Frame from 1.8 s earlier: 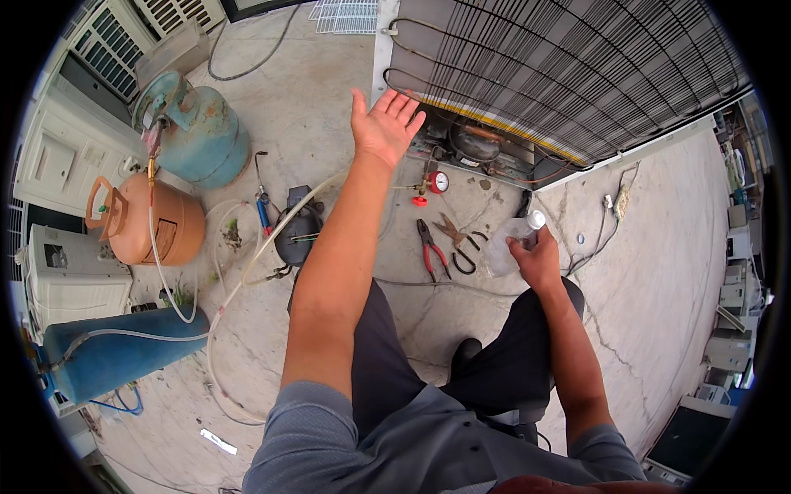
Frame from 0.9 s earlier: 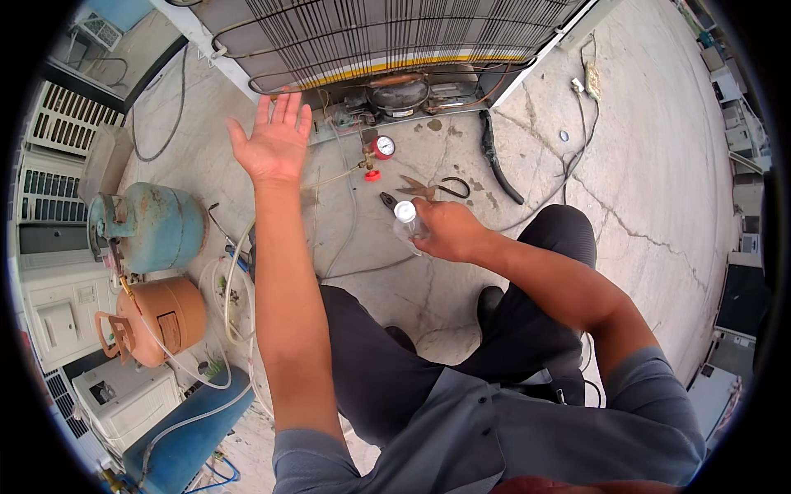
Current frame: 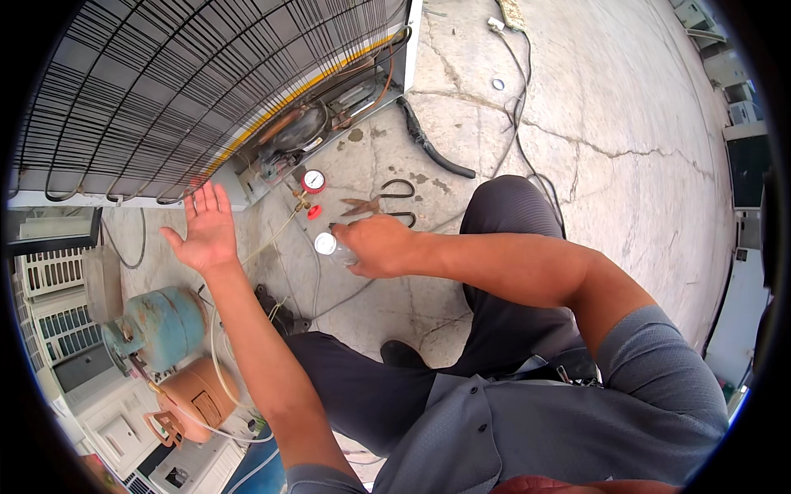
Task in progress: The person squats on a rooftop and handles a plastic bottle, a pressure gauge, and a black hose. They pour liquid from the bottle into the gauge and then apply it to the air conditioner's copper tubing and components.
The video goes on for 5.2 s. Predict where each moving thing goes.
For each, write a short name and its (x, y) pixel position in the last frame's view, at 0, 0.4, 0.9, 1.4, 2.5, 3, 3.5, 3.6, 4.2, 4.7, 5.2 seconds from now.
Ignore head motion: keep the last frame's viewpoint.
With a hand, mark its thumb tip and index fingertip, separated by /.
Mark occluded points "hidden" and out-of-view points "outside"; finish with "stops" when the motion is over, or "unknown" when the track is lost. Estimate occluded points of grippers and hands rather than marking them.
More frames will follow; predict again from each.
clear plastic bottle with white cap: (337, 248) (337, 238) (336, 230) (343, 230) (297, 247) (276, 256) (300, 271) (308, 270) (348, 240) (346, 242) (327, 278)
black foam hose with tape: (428, 147) (428, 147) (428, 147) (428, 147) (428, 147) (428, 147) (428, 147) (427, 138) (405, 118) (321, 163) (286, 213)
left hand: (161, 226)/(188, 189) (160, 226)/(187, 189) (163, 227)/(186, 195) (329, 211)/(306, 192) (263, 230)/(268, 210) (261, 248)/(251, 226) (294, 250)/(278, 236) (307, 249)/(290, 234) (366, 245)/(349, 224) (363, 243)/(346, 228) (329, 230)/(339, 227)
right hand: (356, 264)/(348, 238) (344, 267)/(348, 229) (337, 257)/(346, 221) (342, 253)/(346, 217) (339, 266)/(321, 210) (318, 280)/(306, 234) (417, 147)/(434, 132) (424, 157)/(439, 143) (432, 140)/(410, 148) (345, 151)/(345, 172) (300, 201)/(306, 214)

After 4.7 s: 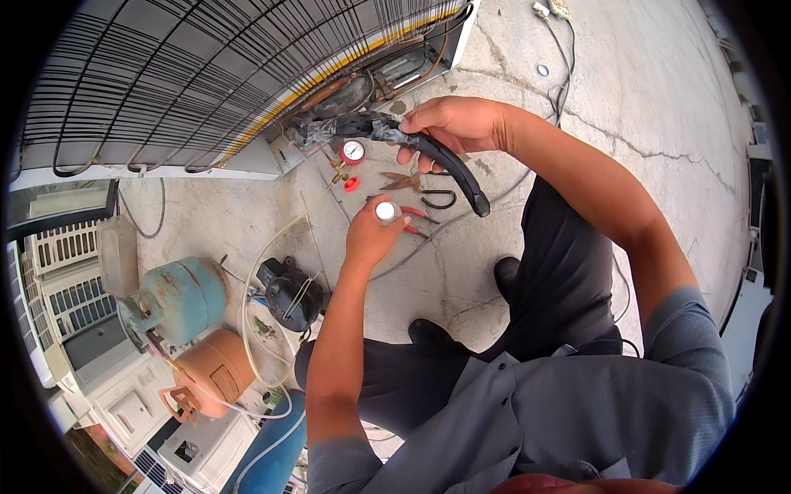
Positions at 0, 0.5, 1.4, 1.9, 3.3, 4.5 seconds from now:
clear plastic bottle with white cap: (387, 216) (367, 252) stops
black foam hose with tape: (405, 137) (356, 190) (279, 211) (277, 211) (275, 220) (278, 218)
left hand: (406, 219)/(388, 202) (380, 205)/(389, 202) (311, 190)/(309, 171) (293, 193)/(305, 183) (319, 192)/(317, 188) (310, 193)/(325, 182)
right hand: (404, 124)/(401, 145) (354, 173)/(356, 186) (361, 156)/(357, 163) (363, 170)/(349, 174) (354, 175)/(350, 165) (348, 157)/(353, 179)

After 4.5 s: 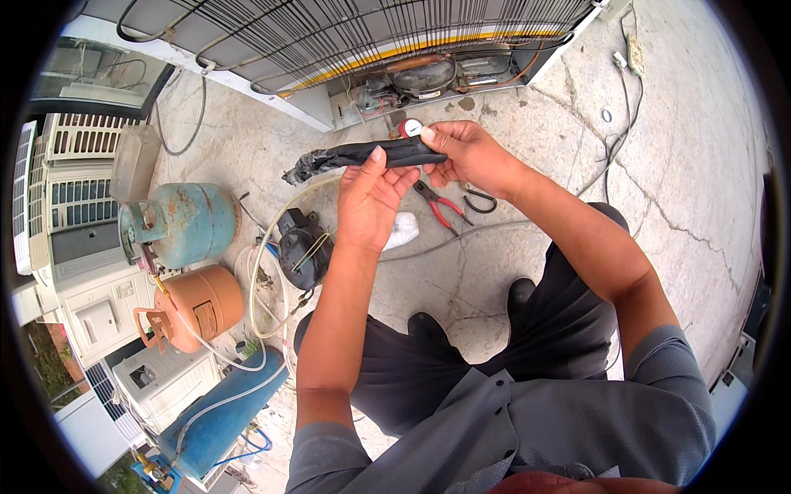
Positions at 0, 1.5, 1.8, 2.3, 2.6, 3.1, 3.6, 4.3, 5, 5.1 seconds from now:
black foam hose with tape: (367, 153) (325, 166) (340, 160) (338, 156) (359, 150) (384, 156) (402, 153) (404, 145) (431, 191) (433, 194)
left hand: (374, 151)/(391, 146) (365, 148)/(370, 150) (362, 148)/(370, 149) (362, 148)/(370, 148) (389, 153)/(391, 156) (401, 156)/(400, 159) (396, 165)/(397, 164) (401, 161)/(400, 161) (449, 216)/(440, 226) (452, 226)/(441, 234)
right hand: (424, 129)/(420, 152) (430, 128)/(426, 154) (431, 127)/(423, 148) (432, 123)/(426, 151) (417, 143)/(416, 152) (413, 160)/(411, 159) (424, 138)/(415, 150) (425, 143)/(420, 158) (441, 197)/(443, 191) (448, 203)/(451, 191)

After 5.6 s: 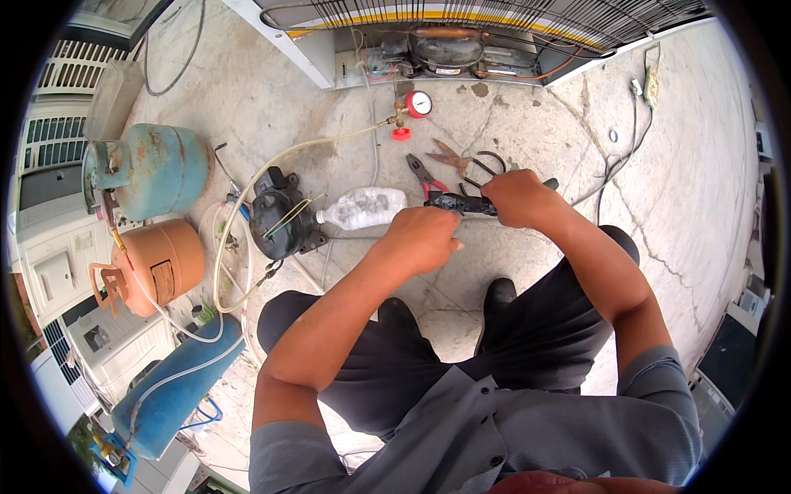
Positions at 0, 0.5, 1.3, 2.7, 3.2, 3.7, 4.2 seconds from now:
clear plastic bottle with white cap: (363, 209) (363, 209) (363, 209) (372, 209) (454, 171) (457, 175) (506, 154)
black foam hose with tape: (476, 204) (481, 209) (533, 222) stops
translucent yellowish charging hose: (245, 191) (245, 191) (245, 191) (245, 191) (265, 154) (280, 152) (285, 155)
left hand: (457, 245)/(446, 234) (455, 246)/(446, 231) (381, 113)/(372, 104) (388, 96)/(373, 94) (392, 117)/(376, 120) stops
right hand: (506, 207)/(502, 205) (510, 215)/(500, 210) (448, 247)/(441, 233) (399, 231)/(394, 203) (464, 202)/(469, 181) (465, 200)/(473, 182) (513, 151)/(537, 129)

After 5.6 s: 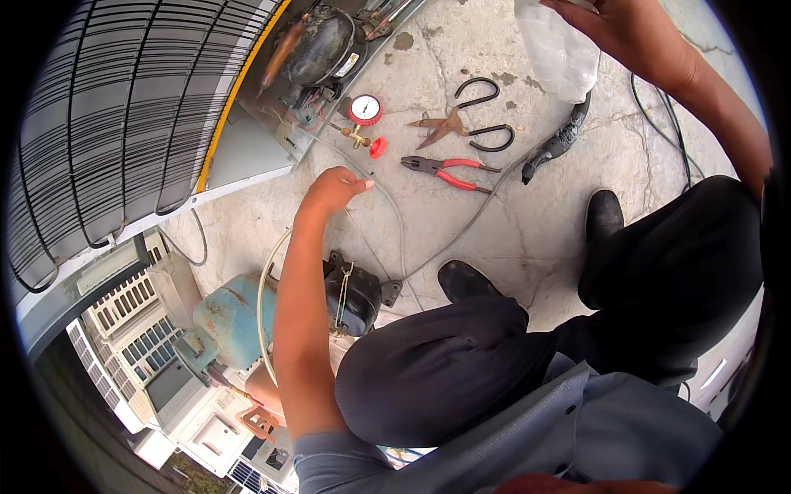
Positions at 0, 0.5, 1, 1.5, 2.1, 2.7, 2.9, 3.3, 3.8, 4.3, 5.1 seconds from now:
clear plastic bottle with white cap: hidden (574, 20) (559, 108) (462, 163) (429, 143) (440, 131) (442, 131) (453, 122) (449, 126) stops
translucent yellowish charging hose: (268, 262) (318, 312) stops
left hand: (362, 177)/(351, 180) (277, 194)/(274, 191) (358, 144)/(356, 137) (429, 125)/(427, 116) (384, 137)/(389, 136) (391, 140)/(379, 121) (398, 139)/(383, 119) (378, 163)/(358, 145) (388, 158)/(362, 139) stops

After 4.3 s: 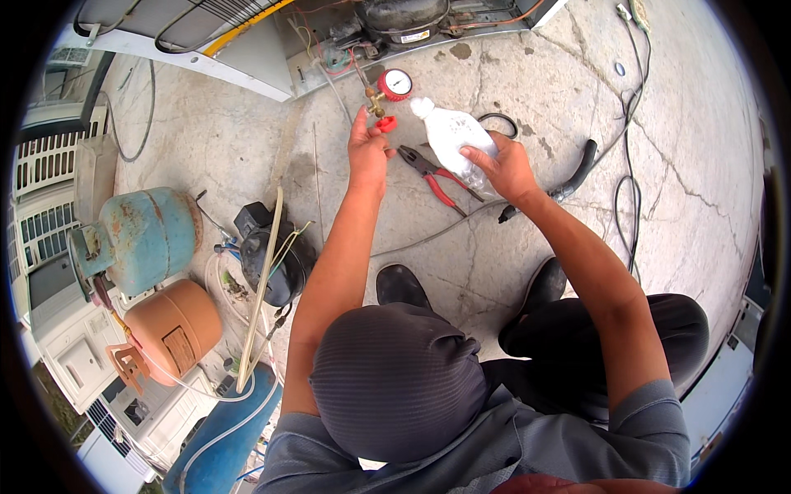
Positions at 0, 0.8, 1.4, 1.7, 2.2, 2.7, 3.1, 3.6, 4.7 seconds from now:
clear plastic bottle with white cap: (456, 142) (454, 138) (454, 138) (455, 139) (456, 141) (431, 122) (422, 112) (437, 130) (434, 136)
left hand: (386, 141)/(366, 110) (385, 140)/(363, 107) (387, 148)/(362, 114) (386, 147)/(362, 113) (388, 146)/(365, 115) (365, 99)/(368, 83) (360, 88)/(373, 82) (365, 85)/(376, 82) (373, 99)/(383, 89)
right hand: (463, 152)/(480, 148) (460, 150)/(479, 149) (462, 149)/(480, 147) (463, 150)/(482, 148) (463, 150)/(480, 149) (441, 131)/(468, 129) (429, 117)/(460, 118) (442, 131)/(473, 132) (442, 141)/(470, 142)

